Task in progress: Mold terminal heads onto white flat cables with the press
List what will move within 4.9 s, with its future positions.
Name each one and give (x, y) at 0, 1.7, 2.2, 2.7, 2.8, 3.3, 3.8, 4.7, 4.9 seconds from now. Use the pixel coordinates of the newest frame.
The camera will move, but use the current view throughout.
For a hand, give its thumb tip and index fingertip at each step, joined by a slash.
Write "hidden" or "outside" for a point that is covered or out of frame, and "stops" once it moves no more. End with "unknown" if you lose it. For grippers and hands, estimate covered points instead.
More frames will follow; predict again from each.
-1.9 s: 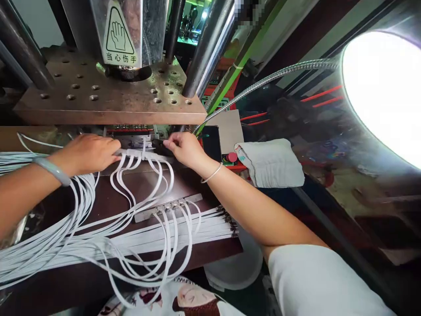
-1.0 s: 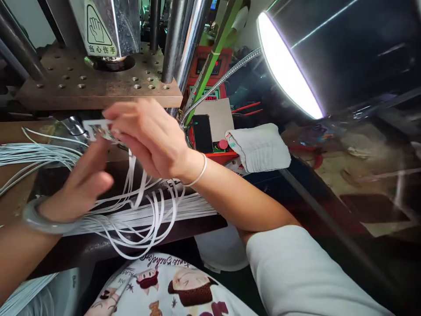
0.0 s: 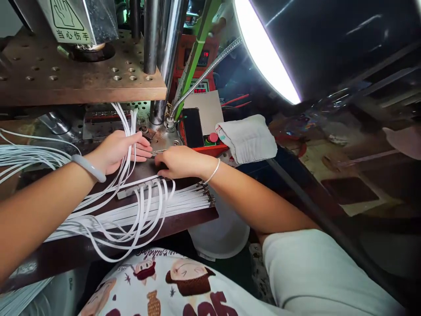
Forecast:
slotted metal fixture bar: (143, 184) (111, 119) (109, 118) (108, 117) (108, 117) hidden hidden hidden hidden
bunch of white flat cables: (149, 211) (103, 149) (98, 148) (119, 151) stops
bunch of white flat cables: hidden hidden hidden hidden hidden hidden hidden (155, 198) (159, 183)
right hand: (163, 169)/(161, 168) (134, 118)/(126, 115) (142, 130)/(136, 118) (187, 222)/(180, 223) (184, 222)/(180, 218) (187, 221)/(178, 212) (184, 219)/(175, 227) (195, 166)/(191, 155) (213, 175)/(213, 165)

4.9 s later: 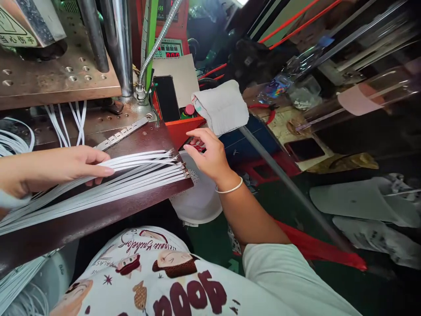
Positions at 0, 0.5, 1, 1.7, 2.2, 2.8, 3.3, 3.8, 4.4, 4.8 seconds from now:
slotted metal fixture bar: (122, 134) (122, 134) (118, 146) (111, 165) (121, 168) (130, 168) (128, 166) (127, 167) (127, 166) (132, 164)
bunch of white flat cables: (128, 161) (136, 156) (96, 184) (60, 134) (108, 186) (129, 191) (127, 191) (131, 192) (119, 195) (125, 195)
left hand: (117, 172)/(102, 182) (133, 170)/(114, 172) (108, 162)/(129, 164) (99, 128)/(102, 127) (99, 156)/(111, 159) (115, 163)/(128, 166) (111, 166)/(119, 168) (98, 166)/(108, 169) (108, 163)/(115, 165) (112, 171)/(119, 172)
right hand: (185, 146)/(184, 137) (171, 148)/(167, 139) (109, 145)/(97, 142) (112, 150)/(108, 141) (129, 150)/(127, 156) (131, 164)/(131, 168) (142, 157)/(139, 163) (143, 160)/(139, 167) (157, 143)/(147, 141) (155, 151)/(155, 153)

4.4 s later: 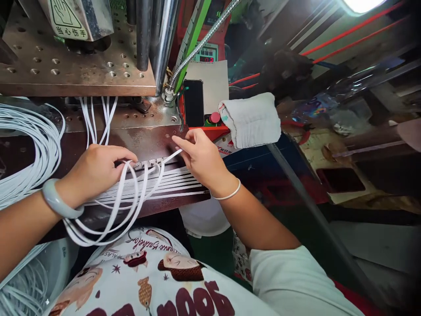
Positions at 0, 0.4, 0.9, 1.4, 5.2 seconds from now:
slotted metal fixture bar: (143, 164) (149, 163) (145, 163) (135, 168) (139, 170)
bunch of white flat cables: (135, 193) (141, 194) (139, 196) (135, 201) (142, 202)
left hand: (130, 160)/(135, 163) (133, 168)/(138, 170) (123, 153)/(131, 157) (122, 163)/(124, 165) unknown
right hand: (180, 146)/(170, 142) (178, 155)/(177, 157) (175, 156)/(168, 161) (156, 163)/(152, 160) (168, 157)/(159, 152)

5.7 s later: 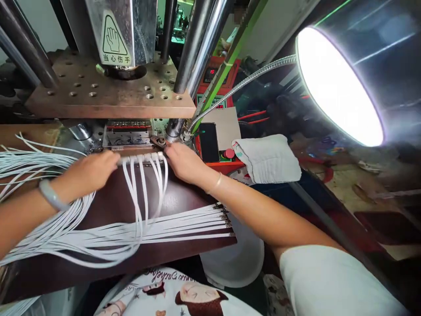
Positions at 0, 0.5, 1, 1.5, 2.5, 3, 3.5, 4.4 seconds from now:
slotted metal fixture bar: (141, 159) (129, 126) (128, 126) (129, 124) hidden hidden hidden hidden
slotted metal fixture bar: (146, 163) (146, 163) (146, 163) (146, 163) (146, 163) (160, 165) (169, 167) (149, 170)
bunch of white flat cables: (145, 193) (127, 160) (127, 163) (133, 167) stops
bunch of white flat cables: hidden hidden hidden (176, 216) (176, 216) (169, 207) (182, 211) (128, 160)
left hand: (115, 163)/(116, 162) (114, 139)/(127, 126) (99, 152)/(108, 136) unknown
right hand: (166, 154)/(163, 156) (151, 130)/(141, 127) (164, 139)/(154, 130) (197, 237)/(178, 235) (182, 268)/(177, 263) (183, 165)/(177, 158) (238, 192)/(233, 184) (165, 173)/(161, 169)

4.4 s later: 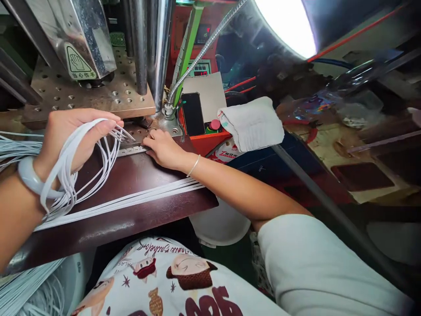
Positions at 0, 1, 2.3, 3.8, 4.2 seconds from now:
slotted metal fixture bar: (130, 151) (139, 177) (147, 176) (143, 177) (142, 178)
bunch of white flat cables: (86, 133) (129, 173) (144, 202) (145, 208) (144, 209)
left hand: (120, 124)/(123, 126) (136, 154)/(137, 159) (132, 174)/(141, 175) unknown
right hand: (148, 151)/(143, 148) (156, 159)/(153, 164) (166, 162)/(158, 162) (162, 170)/(158, 175) (162, 171)/(159, 176)

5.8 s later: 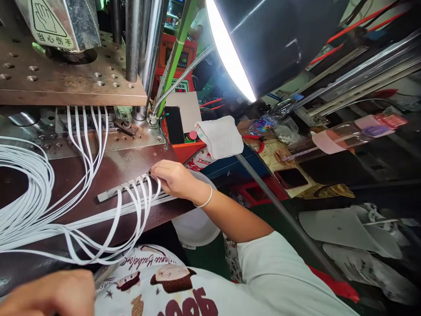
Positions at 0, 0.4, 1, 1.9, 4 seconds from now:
slotted metal fixture bar: hidden (84, 103) (99, 117) (112, 140) (112, 140)
bunch of white flat cables: (89, 145) (89, 145) (110, 157) (121, 167) hidden
bunch of white flat cables: (137, 215) (136, 216) (144, 215) (144, 215) (88, 145)
white plastic molding runner: hidden (84, 97) (97, 111) (206, 174) hidden
right hand: (157, 175)/(154, 181) (159, 173)/(154, 178) (119, 110)/(125, 120) (200, 162)/(200, 169) (114, 109)/(105, 110)

